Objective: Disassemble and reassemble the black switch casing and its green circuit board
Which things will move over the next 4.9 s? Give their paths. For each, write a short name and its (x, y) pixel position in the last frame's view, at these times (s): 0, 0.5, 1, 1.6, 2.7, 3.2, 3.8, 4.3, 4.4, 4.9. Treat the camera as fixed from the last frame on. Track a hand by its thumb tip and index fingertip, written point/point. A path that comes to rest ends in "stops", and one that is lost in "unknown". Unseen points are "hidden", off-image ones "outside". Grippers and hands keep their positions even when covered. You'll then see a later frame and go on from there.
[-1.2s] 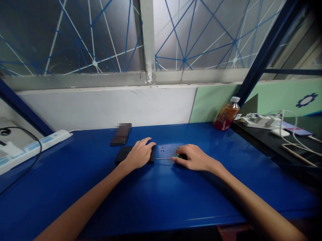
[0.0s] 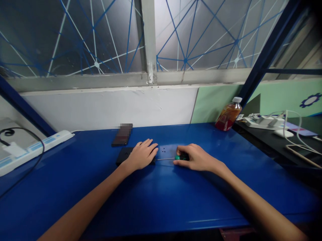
green-handled screwdriver: (177, 158) (176, 158) (177, 158) (177, 159) (179, 155) (184, 147) stops
black switch casing cover: (135, 157) (135, 157) (135, 157) (135, 157) (136, 156) (135, 156) (140, 155) (139, 141) (140, 144) (143, 141)
left hand: (156, 150)/(158, 146) (157, 150)/(158, 145) (156, 150)/(158, 146) (156, 150)/(158, 146) (159, 152)/(160, 151) (160, 149)/(164, 150) (150, 165)/(155, 145) (138, 124)/(144, 132) (138, 128)/(144, 134) (141, 134)/(138, 131)
right hand: (174, 162)/(180, 159) (174, 164)/(180, 158) (175, 163)/(181, 158) (178, 163)/(180, 157) (177, 160)/(182, 155) (181, 151)/(186, 149) stops

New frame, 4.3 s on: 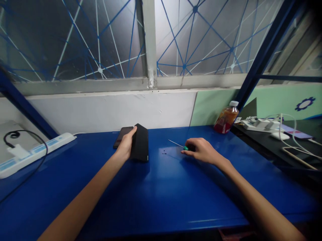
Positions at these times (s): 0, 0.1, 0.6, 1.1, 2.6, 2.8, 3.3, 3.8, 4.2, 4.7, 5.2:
green-handled screwdriver: (185, 148) (185, 148) (185, 148) (184, 149) (184, 147) (185, 141) (184, 139) (182, 134) (178, 134) (176, 138) (176, 138)
black switch casing cover: (141, 143) (141, 146) (144, 143) (145, 141) (151, 139) stops
green circuit board on metal base: hidden hidden (136, 143) (136, 142) (136, 138) (139, 139) (155, 176) (158, 171) (160, 167) stops
left hand: (139, 127)/(145, 134) (139, 130)/(145, 136) (142, 137)/(139, 133) (141, 136)/(139, 133) (139, 137)/(134, 123) (142, 134)/(142, 127) (162, 172)/(167, 164) (162, 188)/(171, 157) (166, 181)/(168, 155) stops
right hand: (183, 151)/(188, 150) (183, 151)/(188, 151) (183, 152)/(187, 152) (183, 151)/(188, 152) (182, 149)/(186, 152) (183, 144)/(184, 145) (186, 142)/(187, 136) (182, 131)/(186, 132) (174, 125)/(182, 133) (171, 133)/(180, 138) (171, 133)/(179, 138)

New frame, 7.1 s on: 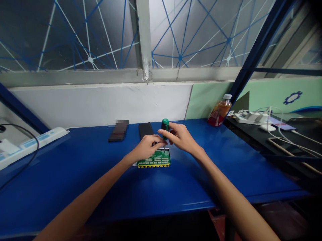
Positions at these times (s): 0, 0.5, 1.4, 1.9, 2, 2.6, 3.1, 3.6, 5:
right hand: (160, 131)/(168, 135) (160, 132)/(166, 135) (158, 137)/(159, 128) (158, 139)/(159, 128) (158, 139)/(159, 128) (159, 138)/(161, 132) (160, 139)/(160, 130) (159, 139)/(161, 131) (156, 138)/(159, 133)

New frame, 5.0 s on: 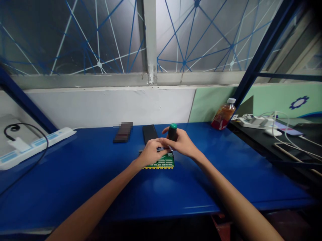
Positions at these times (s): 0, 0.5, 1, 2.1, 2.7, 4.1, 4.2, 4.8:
green-handled screwdriver: (172, 136) (172, 135) (168, 134) (172, 135) (169, 134) (170, 134) (170, 135) (176, 130)
right hand: (161, 140)/(163, 135) (162, 138)/(164, 137) (162, 139)/(163, 137) (162, 139)/(164, 139) (163, 138)/(167, 141) (163, 139)/(166, 141) (163, 138)/(166, 140) (166, 132)/(169, 134)

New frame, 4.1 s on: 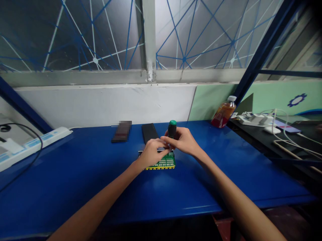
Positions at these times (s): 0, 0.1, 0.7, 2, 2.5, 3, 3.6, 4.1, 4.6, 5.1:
green-handled screwdriver: (171, 133) (171, 134) (177, 129) (168, 135) (161, 141) (162, 141) (162, 141) (162, 141) (161, 141) (158, 141)
left hand: (171, 149)/(173, 150) (170, 149)/(173, 151) (169, 147)/(173, 146) (162, 154)/(165, 153) (159, 160)/(159, 158) (160, 161)/(160, 158) (159, 160)/(159, 158) stops
right hand: (163, 138)/(166, 140) (163, 137)/(166, 140) (167, 131)/(170, 132) (158, 140)/(161, 143) (152, 147)/(156, 148) (152, 148)/(156, 148) (152, 149)/(155, 147) (152, 149)/(155, 147) (153, 149)/(157, 147) (156, 149)/(158, 140)

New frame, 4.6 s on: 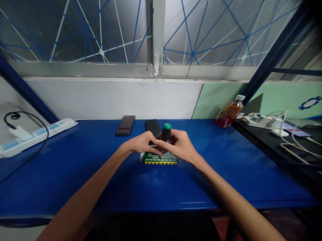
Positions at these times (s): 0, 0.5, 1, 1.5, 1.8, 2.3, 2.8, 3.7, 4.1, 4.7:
right hand: (157, 143)/(161, 142) (160, 144)/(162, 135) (160, 144)/(163, 137) (159, 143)/(159, 134) stops

